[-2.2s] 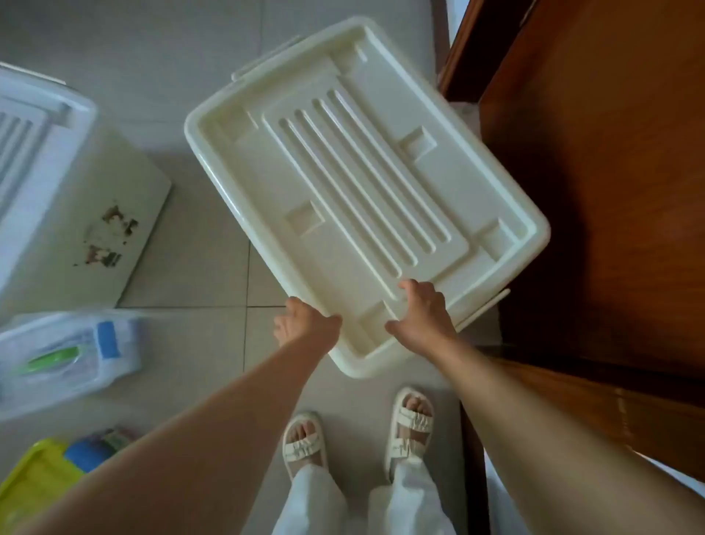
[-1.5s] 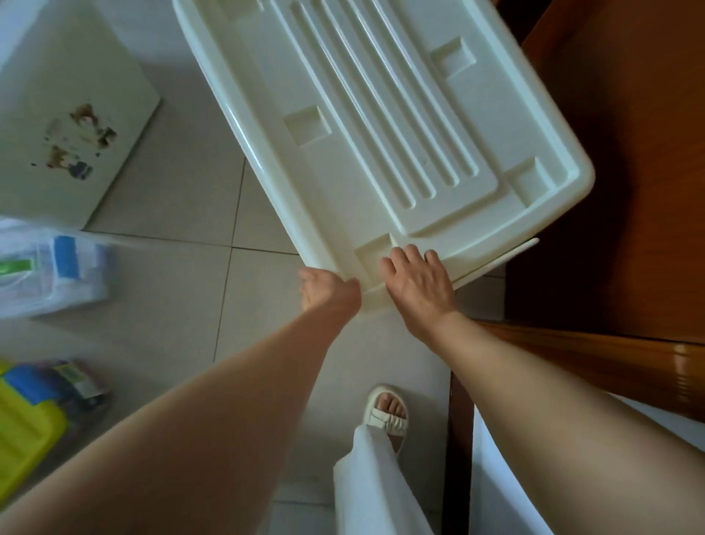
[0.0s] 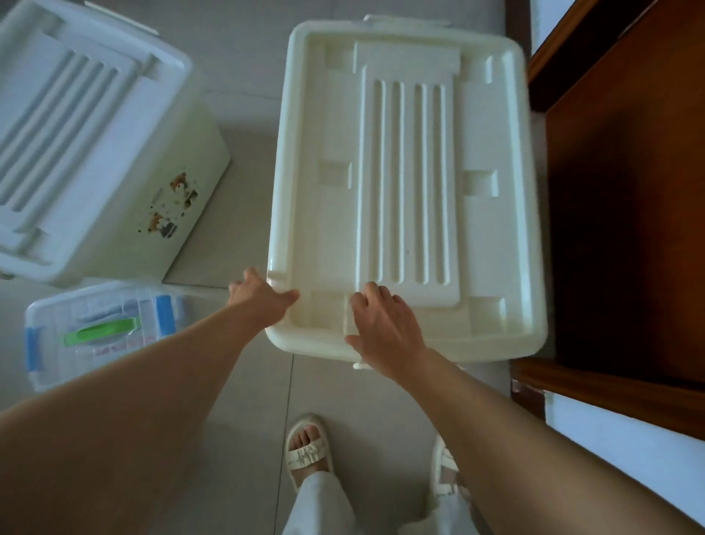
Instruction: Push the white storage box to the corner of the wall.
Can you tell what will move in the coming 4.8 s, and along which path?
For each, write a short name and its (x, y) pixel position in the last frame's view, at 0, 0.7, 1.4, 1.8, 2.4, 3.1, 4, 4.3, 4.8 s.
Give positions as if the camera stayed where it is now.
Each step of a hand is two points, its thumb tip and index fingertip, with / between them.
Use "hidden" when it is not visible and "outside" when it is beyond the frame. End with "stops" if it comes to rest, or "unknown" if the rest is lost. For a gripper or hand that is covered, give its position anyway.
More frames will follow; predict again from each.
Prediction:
large cream-white storage box: (408, 185) (419, 177) (406, 187) (403, 188) (402, 167) outside outside outside outside
left hand: (298, 290)/(253, 273) (331, 199)/(283, 171) (297, 173)/(267, 186) (300, 165)/(281, 197) (288, 132)/(254, 163) outside outside outside outside
right hand: (354, 355)/(365, 324) (496, 216)/(504, 183) (515, 183)/(541, 157) (514, 171)/(530, 190) (530, 140)/(545, 166) outside outside outside outside

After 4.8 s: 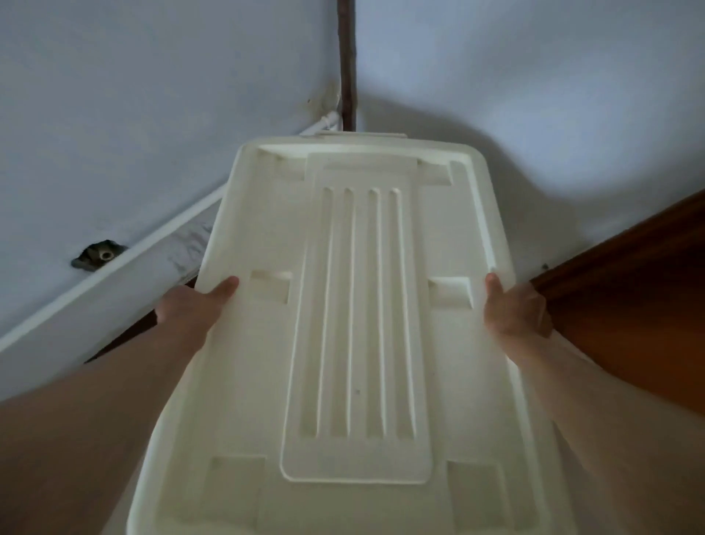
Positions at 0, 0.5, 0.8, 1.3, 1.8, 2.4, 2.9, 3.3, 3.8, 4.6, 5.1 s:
large cream-white storage box: (359, 300) (336, 289) (331, 290) (303, 273) (303, 271) (304, 274) (300, 273) (289, 269) (281, 277) (288, 279) (294, 271)
left hand: (239, 275)/(205, 303) (244, 225)/(211, 232) (251, 220)/(220, 224) (253, 205)/(229, 197) (257, 208)/(232, 201) (256, 216)/(236, 213) (252, 230)/(229, 205) (214, 250)/(208, 214) (175, 331)/(186, 289) (152, 362)/(183, 346) (164, 337)/(193, 325)
right hand: (494, 269)/(516, 293) (470, 316)/(485, 348) (450, 329)/(460, 361) (397, 326)/(405, 356) (389, 320)/(396, 346) (384, 321)/(393, 345) (359, 325)/(387, 344) (299, 345)/(337, 361) (217, 394)/(268, 370) (208, 429)/(221, 396) (199, 409)/(210, 380)

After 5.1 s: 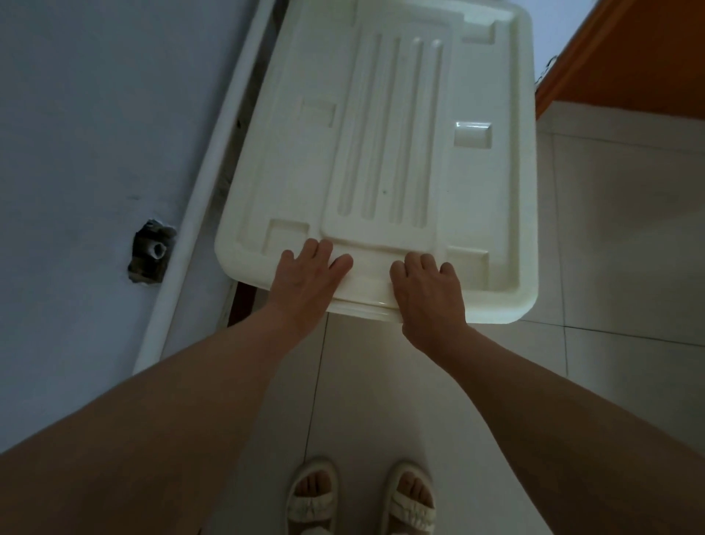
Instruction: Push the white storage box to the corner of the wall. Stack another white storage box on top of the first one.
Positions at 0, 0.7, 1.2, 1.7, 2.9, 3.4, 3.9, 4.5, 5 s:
large cream-white storage box: (394, 127) (394, 128) (389, 140) stops
left hand: (314, 290)/(338, 252) (318, 296)/(334, 252) (409, 237)/(386, 143) (424, 84)/outside unknown
right hand: (419, 330)/(408, 291) (423, 322)/(425, 266) (564, 265)/(536, 160) (698, 183)/(638, 13) unknown

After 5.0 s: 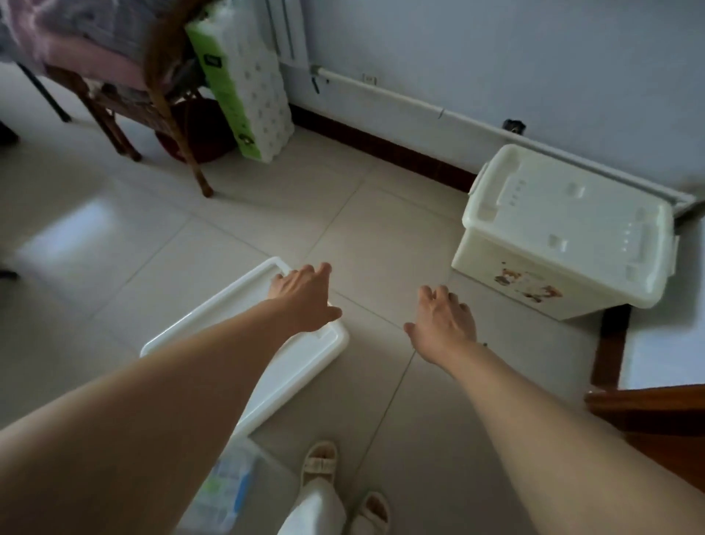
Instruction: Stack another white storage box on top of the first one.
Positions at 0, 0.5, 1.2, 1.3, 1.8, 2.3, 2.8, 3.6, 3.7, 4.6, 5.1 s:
white storage box with ribbed lid: (270, 359) (270, 359) (270, 359) (270, 359) (270, 359) (252, 343) (280, 340) (304, 354) (304, 353) (314, 362) (312, 364)
left hand: (342, 306)/(328, 269) (237, 339)/(227, 305) (192, 390)/(185, 366) (185, 404)/(181, 379) (157, 427)/(177, 405) (170, 417)/(181, 412) (238, 430)/(253, 414) (307, 469)/(319, 441) (309, 470)/(320, 441) (253, 365)/(236, 353) (245, 351)/(231, 357)
right hand: (404, 319)/(421, 295) (293, 364)/(309, 343) (229, 415)/(242, 391) (221, 426)/(230, 399) (173, 457)/(180, 422) (191, 434)/(194, 422) (267, 441)/(253, 410) (352, 473)/(329, 443) (352, 473)/(331, 445) (346, 378)/(370, 362) (362, 354)/(377, 364)

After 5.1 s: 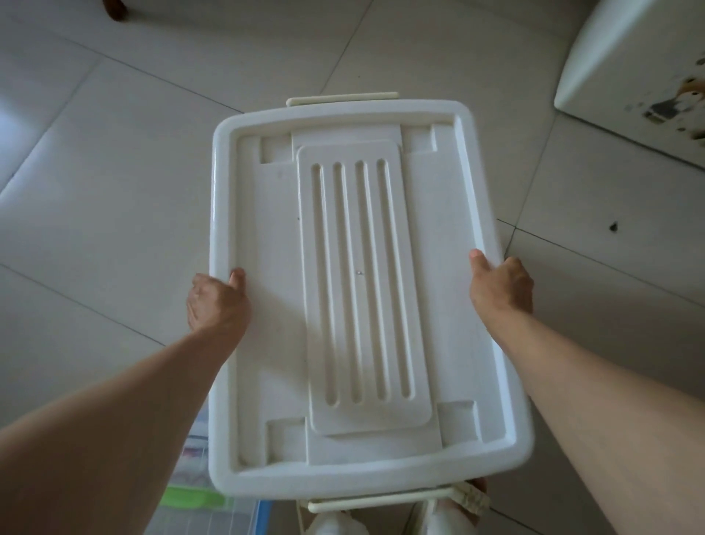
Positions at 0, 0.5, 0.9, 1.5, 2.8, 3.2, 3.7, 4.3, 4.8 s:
white storage box with ribbed lid: (359, 281) (445, 256) outside hidden outside outside outside outside outside
left hand: (233, 267)/(207, 283) (276, 203)/(240, 233) outside unknown
right hand: (480, 248)/(501, 268) (650, 208)/(657, 248) outside unknown

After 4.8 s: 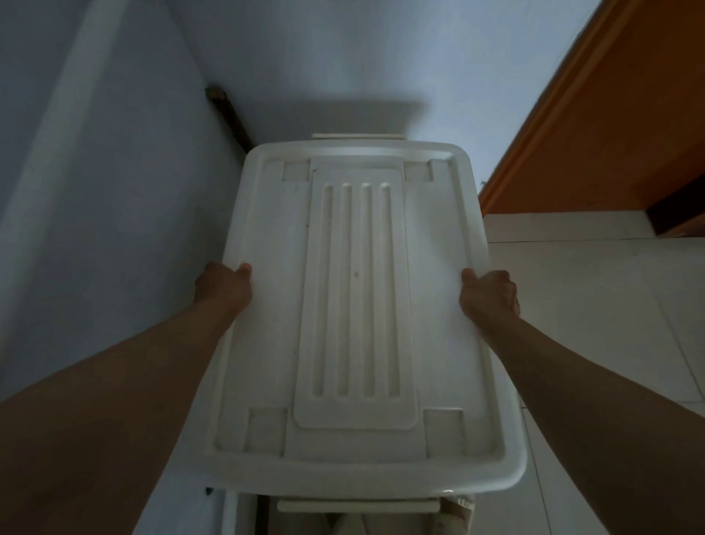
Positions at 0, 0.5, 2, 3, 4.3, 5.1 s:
white storage box with ribbed lid: (357, 287) (358, 288) (358, 288) (357, 282) (369, 269) (377, 269)
left hand: (244, 264)/(213, 273) (298, 329)/(245, 297) (349, 337)/(288, 359) (444, 434)/(429, 494) (458, 433)/(458, 480) (467, 415)/(459, 492)
right hand: (469, 268)/(495, 280) (474, 333)/(515, 290) (462, 203)/(458, 166) (426, 165)/(410, 137) (419, 147)/(428, 143) (443, 164)/(429, 131)

